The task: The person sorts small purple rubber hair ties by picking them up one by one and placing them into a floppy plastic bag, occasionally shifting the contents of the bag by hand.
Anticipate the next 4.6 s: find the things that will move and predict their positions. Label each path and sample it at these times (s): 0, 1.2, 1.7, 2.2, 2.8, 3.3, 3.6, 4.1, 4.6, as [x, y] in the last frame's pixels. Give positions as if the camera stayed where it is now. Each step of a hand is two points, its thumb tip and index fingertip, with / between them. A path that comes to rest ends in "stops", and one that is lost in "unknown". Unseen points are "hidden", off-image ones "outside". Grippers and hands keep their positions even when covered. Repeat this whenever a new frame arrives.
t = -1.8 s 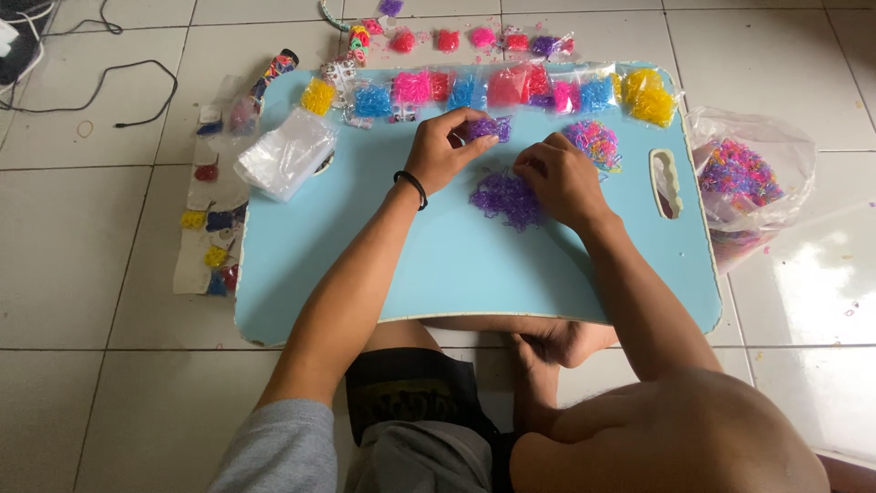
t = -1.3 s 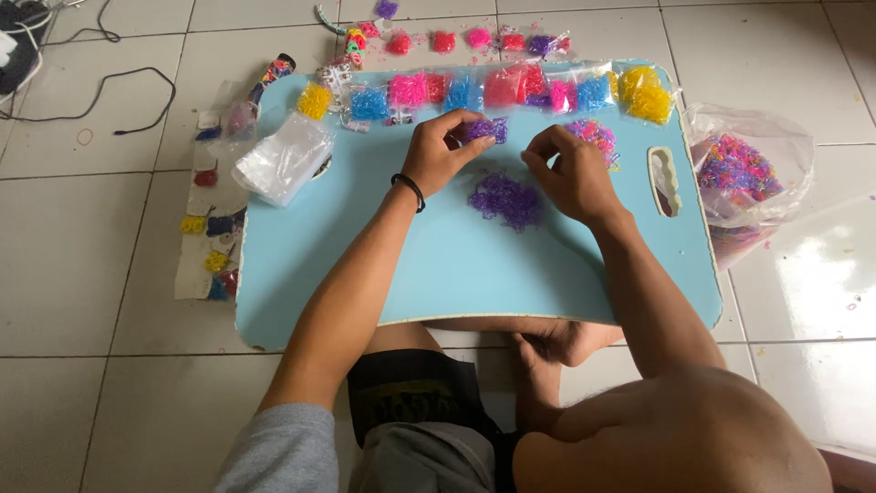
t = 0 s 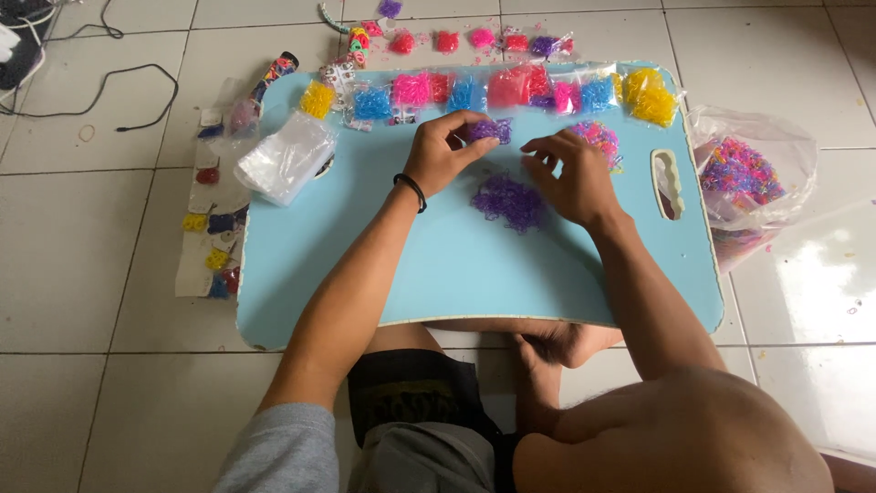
small clear plastic bag of purple hair ties: [489, 130] [485, 126] [485, 127] [486, 128] [491, 135] [500, 152] [498, 152] [470, 110] [472, 112]
small purple rubber hair tie: hidden [506, 181] [506, 175] [516, 163] [522, 149] [557, 126] hidden hidden hidden
left hand: [491, 142]/[489, 123] [486, 139]/[483, 121] [486, 138]/[483, 120] [486, 140]/[482, 122] [491, 146]/[488, 131] [505, 160]/[507, 149] [502, 160]/[504, 149] [481, 124]/[473, 110] [482, 125]/[472, 110]
right hand: [526, 159]/[525, 150] [512, 182]/[513, 175] [512, 179]/[511, 174] [522, 165]/[522, 166] [531, 152]/[525, 147] [562, 125]/[562, 120] [567, 128]/[560, 104] [481, 209]/[479, 166] [516, 170]/[513, 162]

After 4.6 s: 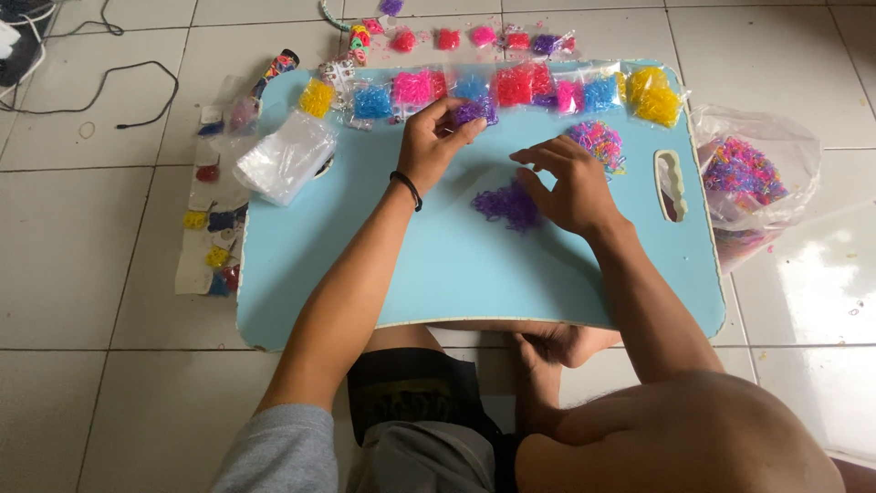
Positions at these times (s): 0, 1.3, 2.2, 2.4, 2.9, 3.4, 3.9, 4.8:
small clear plastic bag of purple hair ties: [475, 111] [481, 119] [483, 118] [482, 120] [488, 123] [498, 134] stops
small purple rubber hair tie: hidden hidden hidden [506, 179] [504, 162] [520, 78] hidden hidden
left hand: [484, 124]/[475, 109] [485, 130]/[481, 118] [486, 132]/[482, 118] [485, 132]/[481, 119] [489, 135]/[485, 120] [500, 145]/[497, 139] stops
right hand: [519, 169]/[515, 162] [507, 183]/[509, 182] [508, 180]/[510, 178] [509, 181]/[511, 180] [512, 164]/[508, 163] [526, 76]/[523, 73] [500, 123]/[503, 132] [492, 123]/[515, 124]

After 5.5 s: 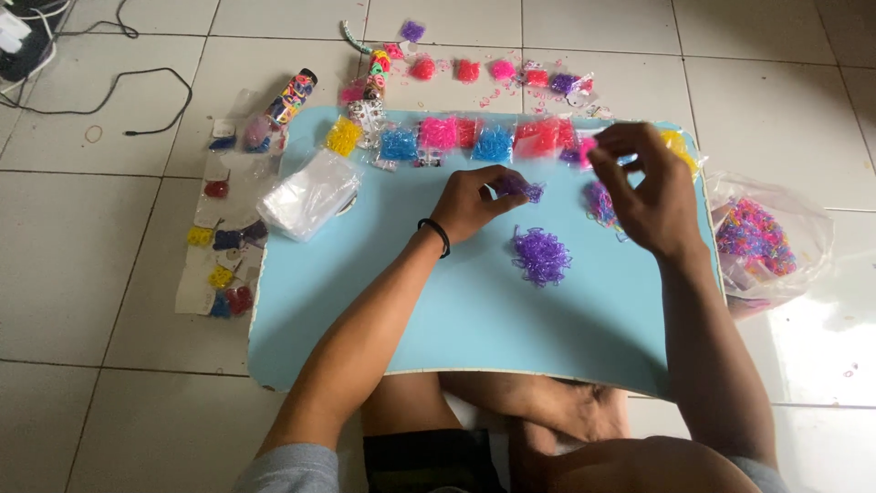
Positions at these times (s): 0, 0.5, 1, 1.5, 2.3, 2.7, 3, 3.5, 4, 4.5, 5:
small clear plastic bag of purple hair ties: [519, 186] [521, 186] [522, 188] [523, 188] [522, 188] [522, 189] [522, 190] [525, 197] [525, 193] [495, 150] [502, 162]
small purple rubber hair tie: hidden hidden hidden hidden hidden [534, 240] [548, 226] [571, 145] hidden hidden hidden
left hand: [524, 197]/[523, 183] [525, 198]/[524, 183] [524, 198]/[524, 184] [525, 199]/[524, 184] [524, 200]/[525, 185] [524, 200]/[524, 185] [523, 201]/[524, 186] [526, 204]/[529, 192] [527, 203]/[528, 188] [504, 159]/[495, 147] [513, 171]/[505, 156]
right hand: [589, 157]/[598, 139] [523, 258]/[520, 238] [542, 241]/[538, 236] [539, 244]/[538, 241] [541, 246]/[539, 247] [543, 241]/[541, 238] [557, 232]/[546, 221] [579, 152]/[570, 138] [575, 199]/[575, 197] [508, 226]/[507, 201] [531, 210]/[528, 212]

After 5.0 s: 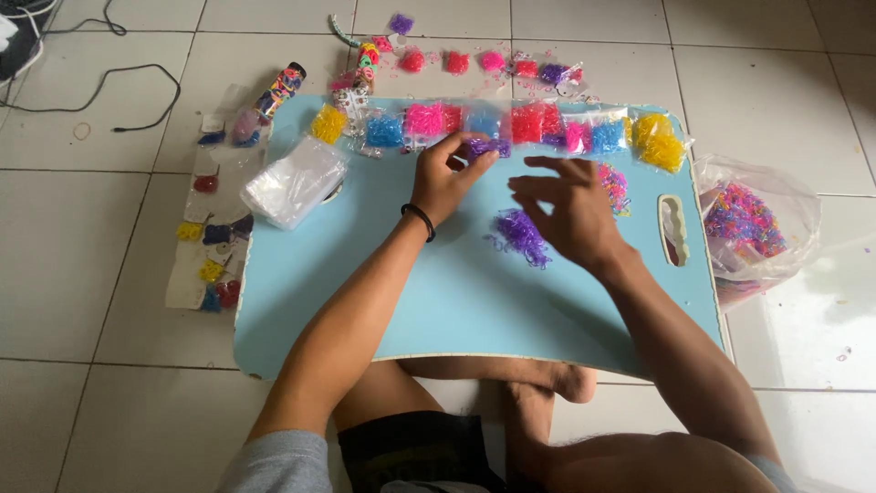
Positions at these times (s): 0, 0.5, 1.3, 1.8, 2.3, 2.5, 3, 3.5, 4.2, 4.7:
small clear plastic bag of purple hair ties: [486, 145] [511, 179] [506, 167] [503, 163] [500, 164] [496, 160] [497, 159] [497, 158] [502, 159] [505, 167]
left hand: [497, 154]/[488, 140] [512, 190]/[513, 179] [509, 176]/[511, 160] [507, 175]/[504, 159] [508, 173]/[506, 157] [503, 171]/[499, 157] [500, 171]/[499, 157] [501, 170]/[499, 158] [507, 170]/[506, 156] [511, 175]/[510, 160]
right hand: [515, 193]/[512, 195] [542, 142]/[541, 135] [502, 247]/[519, 197] [560, 299]/[560, 225] [510, 250]/[516, 189] [501, 233]/[508, 195] [520, 218]/[541, 226] stops

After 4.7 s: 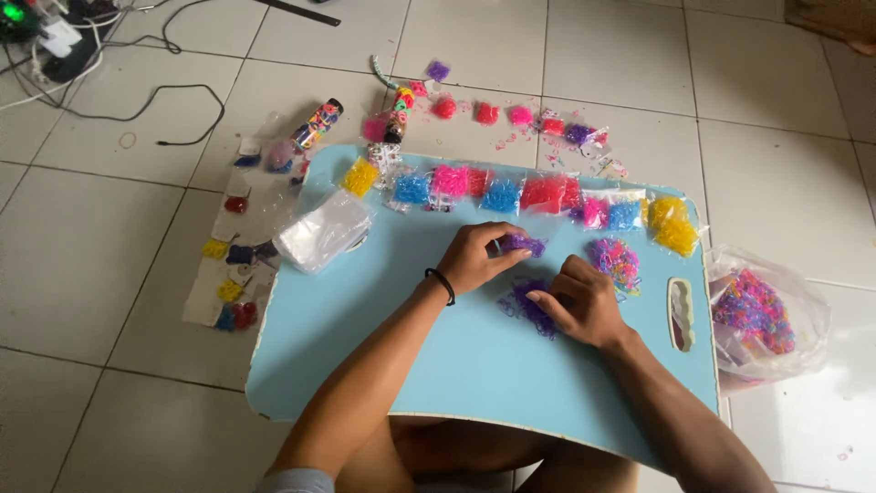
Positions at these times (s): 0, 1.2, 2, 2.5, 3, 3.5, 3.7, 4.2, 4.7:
small clear plastic bag of purple hair ties: [523, 242] [504, 227] [496, 221] [511, 229] [510, 226] [513, 230] [518, 238] [522, 244] [509, 223]
small purple rubber hair tie: hidden hidden hidden hidden [516, 264] [541, 250] [578, 227] hidden hidden
left hand: [527, 250]/[528, 236] [509, 240]/[509, 227] [501, 232]/[497, 218] [513, 238]/[514, 228] [512, 235]/[512, 222] [513, 237]/[513, 226] [519, 245]/[519, 233] [522, 252]/[524, 239] [512, 234]/[512, 220]
right hand: [530, 293]/[557, 303] [515, 312]/[534, 252] [516, 266]/[519, 251] [512, 272]/[515, 263] [521, 271]/[520, 268] [538, 252]/[540, 248] [577, 230]/[583, 225] [594, 233]/[591, 214] [504, 287]/[520, 250]

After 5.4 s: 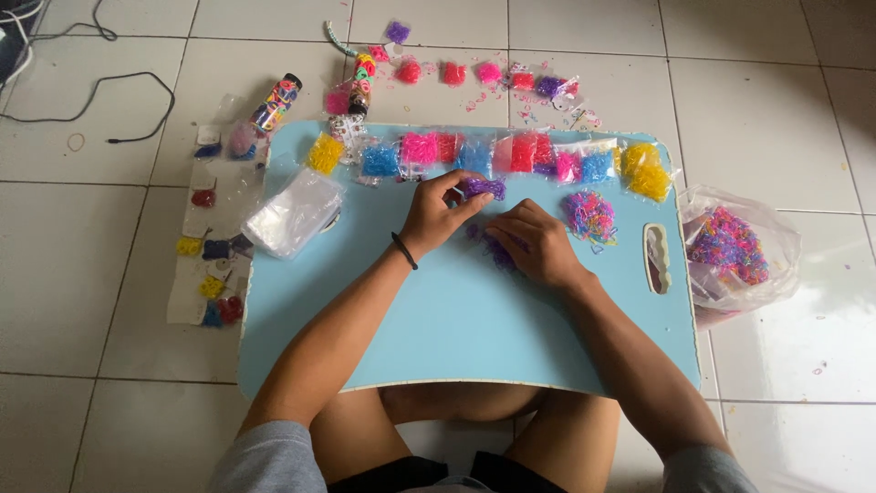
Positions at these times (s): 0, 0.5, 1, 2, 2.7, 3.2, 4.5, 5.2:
small clear plastic bag of purple hair ties: [483, 188] [485, 188] [485, 188] [489, 195] [504, 207] [499, 205] [506, 201] [424, 253]
small purple rubber hair tie: hidden hidden [483, 232] [507, 212] hidden hidden hidden hidden
left hand: [487, 196]/[486, 184] [487, 196]/[487, 184] [488, 196]/[485, 185] [494, 205]/[495, 189] [497, 214]/[503, 204] [498, 215]/[499, 197] [494, 206]/[494, 197] [419, 261]/[417, 251]
right hand: [489, 229]/[488, 228] [487, 232]/[495, 231] [486, 231]/[491, 232] [511, 212]/[512, 208] [551, 203]/[542, 189] [504, 216]/[519, 204] [509, 212]/[515, 207] [542, 388]/[564, 324]

